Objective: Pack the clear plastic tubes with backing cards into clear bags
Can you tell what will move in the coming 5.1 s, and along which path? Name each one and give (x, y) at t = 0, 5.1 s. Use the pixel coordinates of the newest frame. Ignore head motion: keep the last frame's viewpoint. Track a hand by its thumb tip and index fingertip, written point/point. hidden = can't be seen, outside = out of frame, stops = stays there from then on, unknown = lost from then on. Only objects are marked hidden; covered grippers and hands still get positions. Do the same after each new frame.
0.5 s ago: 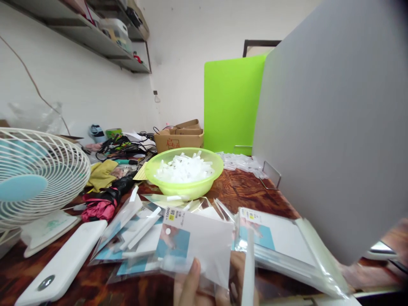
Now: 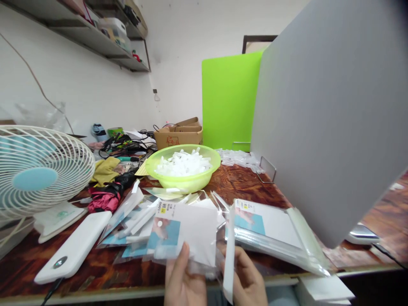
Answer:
clear bag with backing card: (186, 236) (249, 295)

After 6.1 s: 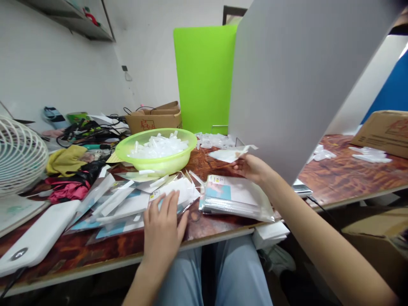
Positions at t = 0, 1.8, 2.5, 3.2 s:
clear bag with backing card: (229, 156) (217, 167) stops
clear bag with backing card: (173, 195) (160, 206) (187, 221) (202, 238)
bunch of clear plastic tubes: hidden (178, 139) (201, 228) (200, 241)
left hand: (184, 211)/(180, 195) (169, 211)/(164, 211) (171, 230)/(190, 213) (184, 241)/(200, 224)
right hand: (233, 151)/(234, 157) (176, 140)/(178, 136) (225, 248)/(211, 238) (215, 280)/(206, 240)

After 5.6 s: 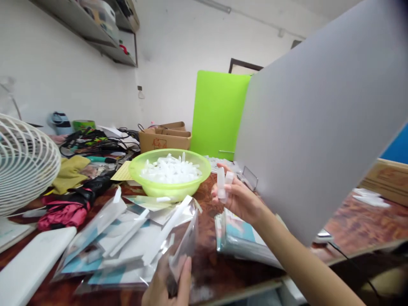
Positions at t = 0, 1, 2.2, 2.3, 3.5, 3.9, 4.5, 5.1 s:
clear bag with backing card: (182, 242) (215, 275) (243, 196) (248, 176) hidden hidden (241, 190) (241, 190)
clear bag with backing card: hidden (183, 222) (185, 215) (181, 214) hidden hidden (171, 241) (289, 283)
bunch of clear plastic tubes: (224, 183) (228, 285) (245, 199) (249, 177) hidden hidden hidden hidden
bunch of clear plastic tubes: hidden hidden hidden hidden hidden (175, 164) (202, 155) (283, 280)
left hand: (180, 263)/(176, 243) (195, 298)/(214, 267) (202, 219)/(194, 207) (195, 221)/(185, 210) unknown
right hand: (223, 185)/(216, 168) (246, 278)/(246, 275) (272, 200)/(268, 202) (264, 185)/(260, 189) (179, 165)/(181, 163) (174, 166)/(172, 164) (203, 155)/(200, 149) outside

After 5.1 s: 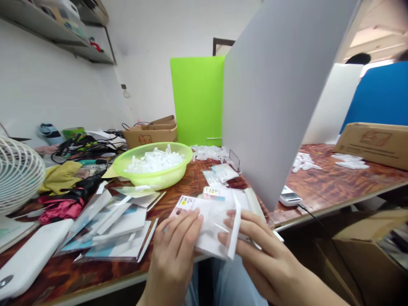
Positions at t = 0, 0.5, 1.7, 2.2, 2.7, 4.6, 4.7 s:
clear bag with backing card: (207, 224) (209, 233) (215, 251) (271, 190) (233, 174) (226, 174) (226, 174)
clear bag with backing card: (115, 248) (115, 248) (115, 248) (146, 259) (170, 267) hidden (179, 212)
bunch of clear plastic tubes: (217, 228) (220, 234) (199, 252) (259, 192) (228, 175) hidden hidden
bunch of clear plastic tubes: hidden hidden hidden hidden hidden (161, 145) (185, 178)
left hand: (187, 237)/(201, 221) (191, 245)/(203, 233) (199, 278)/(208, 268) unknown
right hand: (242, 254)/(218, 244) (243, 248)/(236, 236) (237, 253)/(225, 255) (271, 190)/(268, 193) (226, 180)/(226, 179) (161, 146)/(158, 145) (188, 174)/(178, 166)

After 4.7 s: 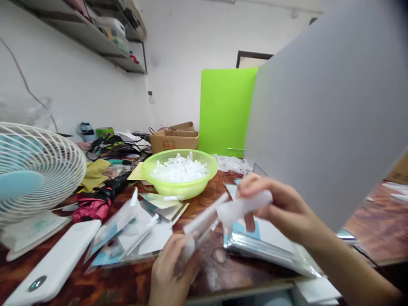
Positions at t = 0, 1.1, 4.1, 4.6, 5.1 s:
clear bag with backing card: (201, 228) (237, 283) (253, 194) stops
clear bag with backing card: hidden (162, 250) (161, 232) (200, 273) (220, 279)
bunch of clear plastic tubes: (244, 207) (257, 294) hidden hidden hidden
bunch of clear plastic tubes: hidden hidden (181, 185) (200, 234) (224, 296)
left hand: (197, 254)/(196, 239) (215, 305)/(235, 278) (160, 242)/(157, 231) (182, 269)/(195, 253) (202, 289)/(217, 267)
right hand: (245, 200)/(235, 189) outside/(276, 302) (199, 176)/(194, 176) unknown

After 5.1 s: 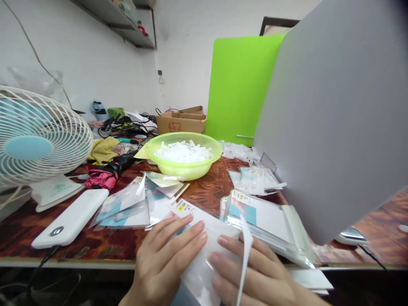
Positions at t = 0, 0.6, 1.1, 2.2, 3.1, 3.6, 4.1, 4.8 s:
clear bag with backing card: (207, 251) (214, 262) (276, 160) (259, 179) stops
clear bag with backing card: (159, 209) (159, 209) (159, 214) hidden hidden (200, 235) (214, 237) (228, 258)
bunch of clear plastic tubes: (207, 265) (211, 266) (261, 161) hidden hidden hidden hidden hidden
bunch of clear plastic tubes: hidden hidden hidden hidden (198, 144) (238, 211) (264, 252) (240, 280)
left hand: (187, 256)/(204, 240) (194, 269)/(208, 243) (173, 237)/(166, 217) unknown
right hand: outside (231, 286)/(218, 273) (286, 173)/(280, 175) (178, 147)/(181, 149) (193, 151)/(194, 153) (266, 209)/(245, 197) (295, 253)/(269, 229) (273, 294)/(255, 261)

